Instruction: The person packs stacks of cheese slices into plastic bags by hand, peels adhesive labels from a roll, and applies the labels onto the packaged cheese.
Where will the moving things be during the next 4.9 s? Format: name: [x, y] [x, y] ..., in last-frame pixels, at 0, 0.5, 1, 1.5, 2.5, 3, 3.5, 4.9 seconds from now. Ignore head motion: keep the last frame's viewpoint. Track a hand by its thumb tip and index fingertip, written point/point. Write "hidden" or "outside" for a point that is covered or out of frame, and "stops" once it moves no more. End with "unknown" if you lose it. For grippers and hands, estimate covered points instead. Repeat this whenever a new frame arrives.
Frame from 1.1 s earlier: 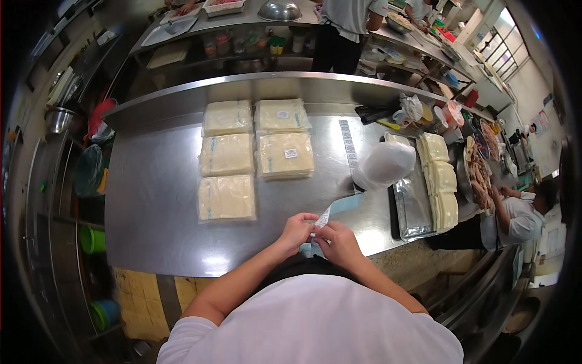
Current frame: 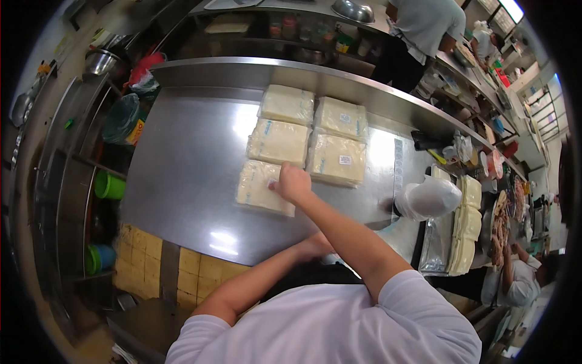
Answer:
label strip with blue backing: hidden [352, 246] [379, 258] [381, 253] [356, 214] [345, 230] [357, 226] [376, 226]
left hand: [346, 249]/[347, 238] [355, 243]/[355, 245] [380, 253]/[379, 260] [379, 254]/[377, 260] [352, 222]/[352, 229] [351, 224]/[355, 225] [359, 224]/[361, 225] [365, 224]/[373, 228]
right hand: [274, 184]/[287, 173] [372, 229]/[377, 225] [375, 270]/[383, 262] [380, 267]/[385, 263] [352, 227]/[357, 224] [285, 136]/[292, 127] [373, 199]/[376, 193] [373, 235]/[377, 229]

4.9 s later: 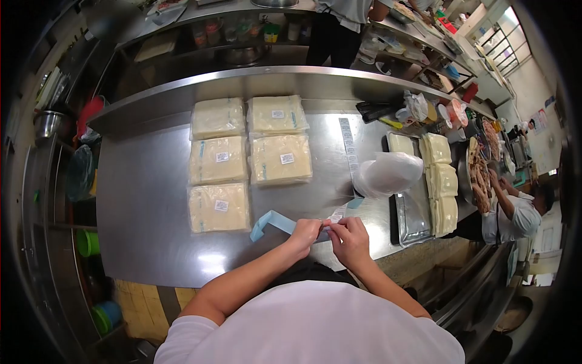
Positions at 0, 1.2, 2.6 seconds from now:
label strip with blue backing: [333, 221] [307, 221] [388, 263]
small white printed label: hidden [188, 104] [328, 150]
left hand: [323, 221]/[332, 223] [308, 222]/[305, 218] [424, 223]/[426, 218]
right hand: [332, 232]/[333, 226] [210, 114]/[212, 111] [399, 274]/[404, 265]

